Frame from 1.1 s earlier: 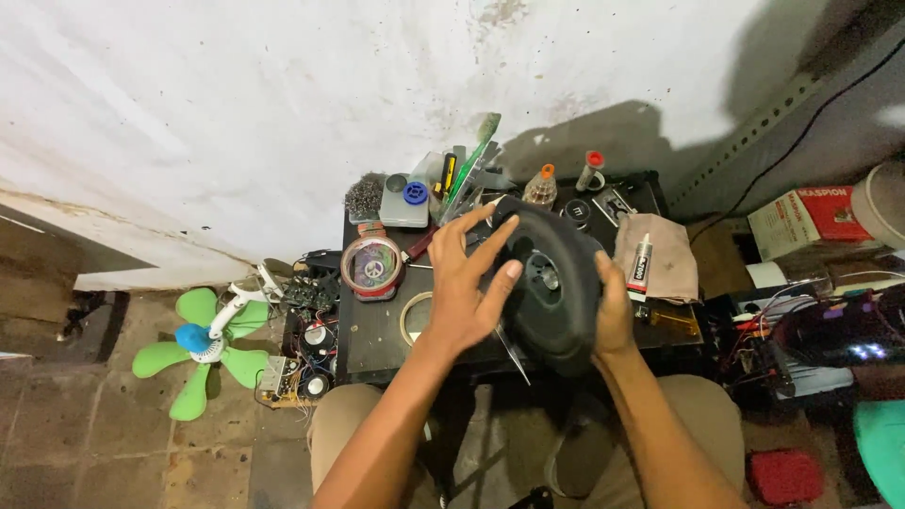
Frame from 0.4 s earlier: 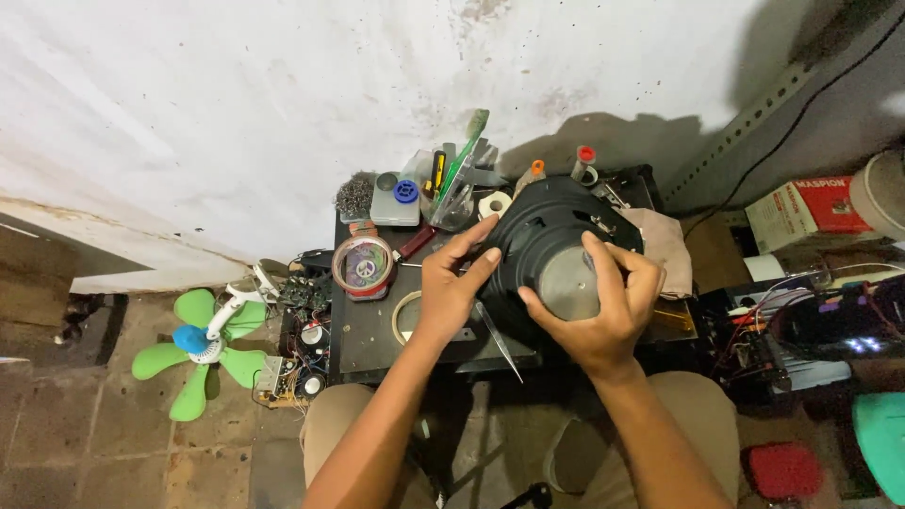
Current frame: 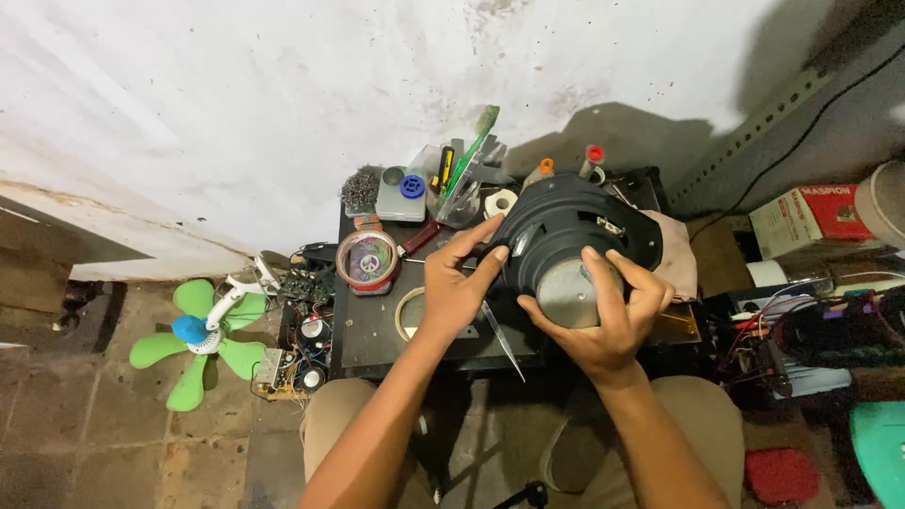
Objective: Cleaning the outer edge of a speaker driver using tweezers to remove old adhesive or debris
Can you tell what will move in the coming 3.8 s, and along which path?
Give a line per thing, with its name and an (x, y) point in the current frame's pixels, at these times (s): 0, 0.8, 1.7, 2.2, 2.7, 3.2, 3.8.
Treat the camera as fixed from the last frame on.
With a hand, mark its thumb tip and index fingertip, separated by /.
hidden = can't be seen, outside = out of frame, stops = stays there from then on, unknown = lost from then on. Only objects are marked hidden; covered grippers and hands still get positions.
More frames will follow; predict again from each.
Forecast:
black speaker driver: (570, 256) (564, 258) (558, 256) (564, 255) (563, 253) (576, 246) (604, 264)
left hand: (510, 249)/(499, 214) (508, 252)/(501, 216) (510, 274)/(494, 218) (501, 265)/(488, 214) (505, 270)/(489, 215) (494, 251)/(486, 209) (509, 268)/(512, 214)
right hand: (528, 291)/(591, 252) (532, 294)/(613, 236) (550, 295)/(641, 233) (542, 303)/(643, 242) (543, 294)/(644, 233) (527, 294)/(598, 259) (658, 250)/(621, 225)

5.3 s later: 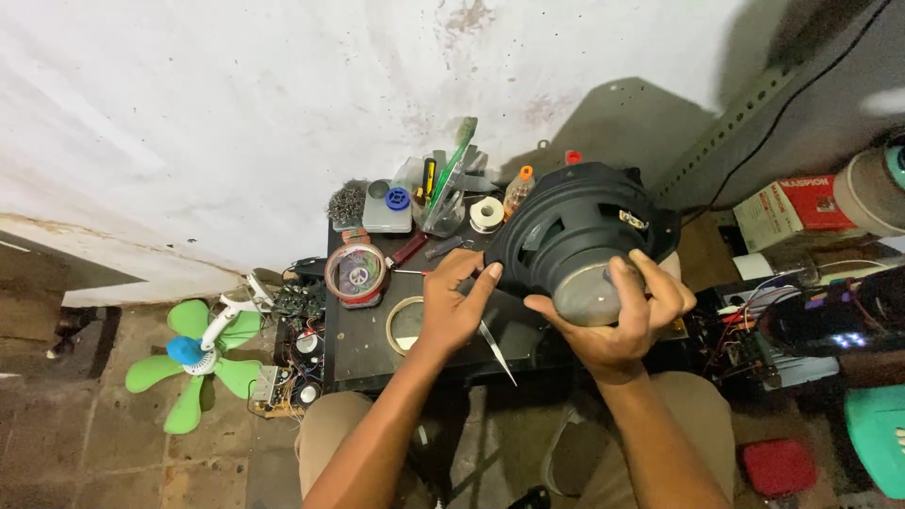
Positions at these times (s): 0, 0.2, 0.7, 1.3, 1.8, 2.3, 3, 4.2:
black speaker driver: (584, 246) (581, 250) (582, 249) (575, 248) (579, 252) (527, 254) (515, 280) (510, 298)
left hand: (495, 267)/(498, 267) (495, 265)/(497, 267) (514, 288)/(515, 252) (500, 289)/(525, 230) (507, 298)/(526, 232) (472, 249)/(465, 197) (479, 240)/(489, 199) (495, 262)/(502, 214)
right hand: (533, 299)/(619, 260) (529, 301)/(607, 275) (529, 291)/(604, 261) (522, 295)/(567, 263) (522, 294)/(561, 266) (522, 302)/(574, 233) (524, 317)/(540, 237) (499, 324)/(507, 305)

